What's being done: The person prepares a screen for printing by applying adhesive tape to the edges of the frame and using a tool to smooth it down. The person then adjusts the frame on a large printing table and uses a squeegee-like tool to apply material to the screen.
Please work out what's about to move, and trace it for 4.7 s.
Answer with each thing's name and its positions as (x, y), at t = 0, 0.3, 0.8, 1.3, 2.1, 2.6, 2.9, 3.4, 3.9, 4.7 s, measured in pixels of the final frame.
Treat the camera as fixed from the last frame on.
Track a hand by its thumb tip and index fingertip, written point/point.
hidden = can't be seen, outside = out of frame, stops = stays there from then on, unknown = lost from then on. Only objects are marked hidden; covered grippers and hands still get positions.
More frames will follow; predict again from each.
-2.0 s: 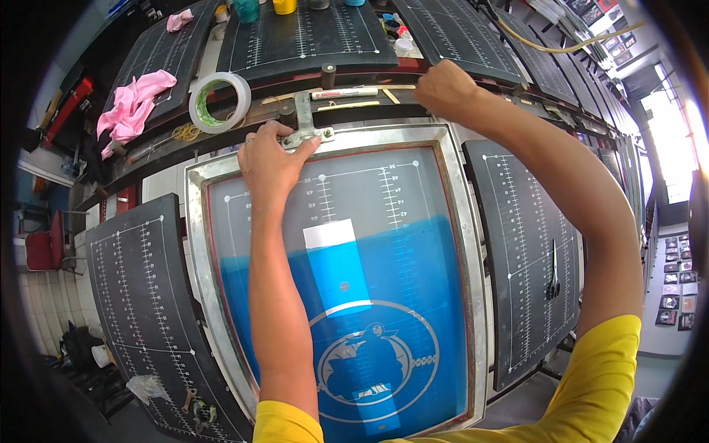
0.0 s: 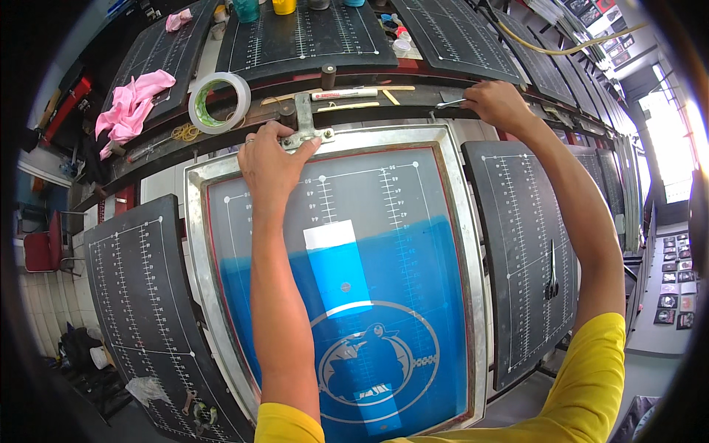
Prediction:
right hand: (465, 104)/(473, 102) (446, 102)/(451, 103) (461, 107)/(467, 105) (456, 101)/(460, 101) (462, 108)/(469, 107) (453, 101)/(460, 102) (434, 98)/(440, 101) (461, 110)/(466, 108) (434, 115)/(440, 122) (442, 114)/(442, 126)

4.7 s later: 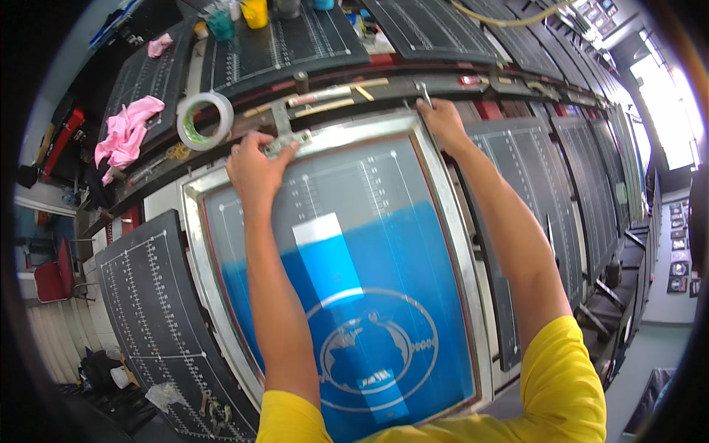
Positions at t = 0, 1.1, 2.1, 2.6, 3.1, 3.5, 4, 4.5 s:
small silver wrench: (427, 97) (477, 271) (475, 259) (477, 265) (486, 292) (488, 306) (485, 299) (484, 300)
left hand: (292, 146)/(266, 143) (249, 201)/(225, 188) (234, 355)/(236, 343) (237, 357)/(241, 345) (245, 377)/(250, 364) (249, 388)/(256, 378) (249, 389)/(262, 385) (249, 391)/(261, 386)
right hand: (416, 103)/(418, 114) (473, 272)/(471, 270) (476, 261)/(472, 266) (478, 264)/(474, 268) (483, 297)/(481, 303) (485, 311)/(483, 322) (485, 304)/(481, 313) (484, 304)/(481, 316)

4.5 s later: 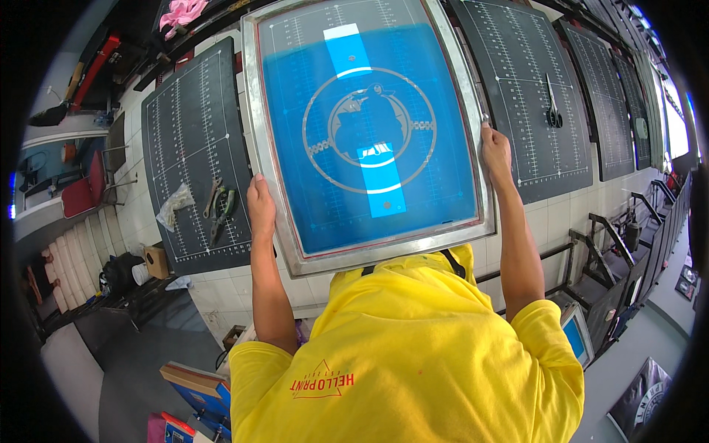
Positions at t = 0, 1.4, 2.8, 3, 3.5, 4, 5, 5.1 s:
small silver wrench: (486, 123) (485, 123) (489, 132) (487, 131) (488, 132) (486, 131) (471, 38) (443, 27)
left hand: (257, 175)/(270, 180) (257, 177)/(266, 177) (261, 185)/(270, 190) (258, 186)/(268, 187) (259, 187)/(267, 185) (260, 187)/(268, 185) (238, 98)/(237, 94) (234, 57)/(234, 55)
right hand: (485, 123)/(486, 144) (485, 123)/(485, 144) (488, 131)/(488, 152) (487, 132)/(486, 152) (488, 134)/(486, 151) (488, 131)/(486, 149) (474, 45)/(471, 39) (449, 35)/(446, 29)

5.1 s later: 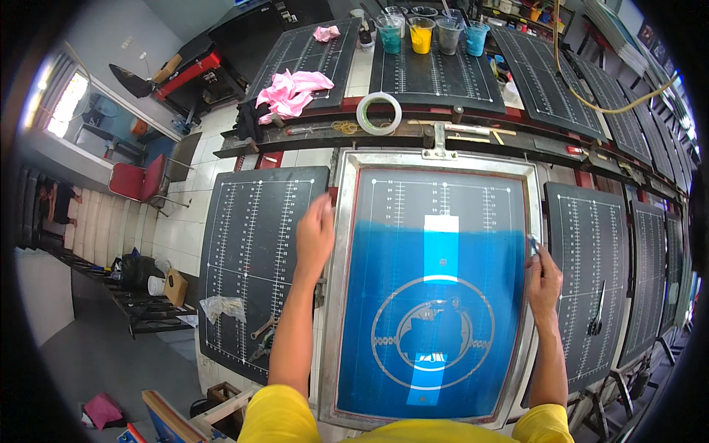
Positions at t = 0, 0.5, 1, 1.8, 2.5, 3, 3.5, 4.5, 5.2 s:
small silver wrench: (535, 246) (467, 204) (372, 145) (367, 145) (364, 146) (366, 139) (353, 139) (368, 135) (365, 136)
left hand: (326, 208)/(326, 199) (344, 149)/(346, 154) (341, 150)/(346, 155) (344, 150)/(350, 153) (347, 146)/(354, 152) (348, 149)/(348, 146) (350, 151)/(349, 147) (349, 149)/(355, 157) (350, 150)/(349, 147)
right hand: (538, 257)/(537, 247) (473, 215)/(469, 202) (390, 143)/(388, 141) (350, 138)/(350, 134) (379, 146)/(380, 144) (380, 135)/(381, 133) (362, 129)/(361, 126) (377, 135)/(378, 127) (350, 135)/(354, 132)

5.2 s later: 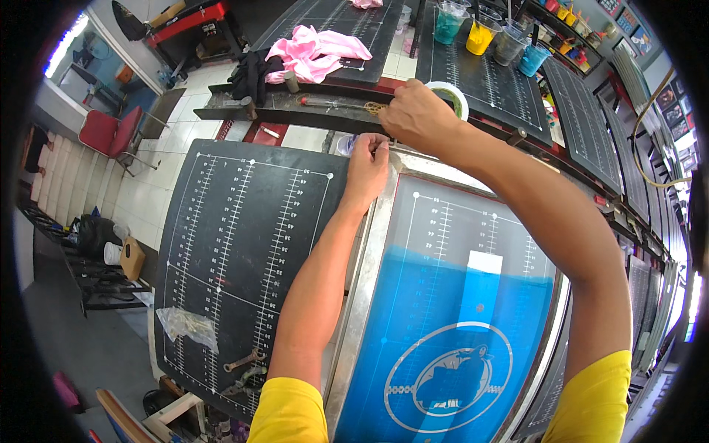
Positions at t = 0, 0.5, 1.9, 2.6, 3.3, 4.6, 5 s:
small silver wrench: (416, 132) (413, 132) (419, 130) (396, 134) (427, 144) (412, 127) (417, 126)
right hand: (397, 126)/(402, 124) (429, 135)/(432, 128) (433, 134)/(438, 126) (403, 125)/(406, 119) (440, 146)/(448, 142) (425, 122)/(428, 119) (391, 120)/(402, 123)

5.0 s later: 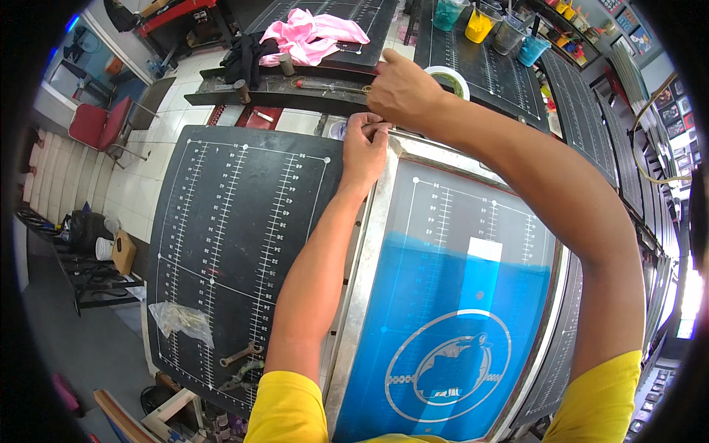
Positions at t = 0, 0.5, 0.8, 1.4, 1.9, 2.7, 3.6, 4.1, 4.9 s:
small silver wrench: (413, 110) (418, 109) (393, 110) hidden hidden (407, 114) (408, 117) (432, 98) (547, 342)
left hand: (381, 129)/(375, 119) (380, 128)/(375, 119) (380, 128)/(374, 119) (383, 128)/(376, 117) (382, 126)/(375, 121) (381, 127)/(375, 122) (381, 126)/(376, 122) (379, 127)/(376, 118) (361, 137)/(357, 127)
right hand: (386, 104)/(398, 107) (432, 113)/(439, 109) (409, 100)/(413, 103) (374, 101)/(381, 105) (380, 108)/(385, 108) (426, 110)/(427, 104) (421, 119)/(429, 113) (446, 106)/(453, 107) (552, 346)/(546, 344)

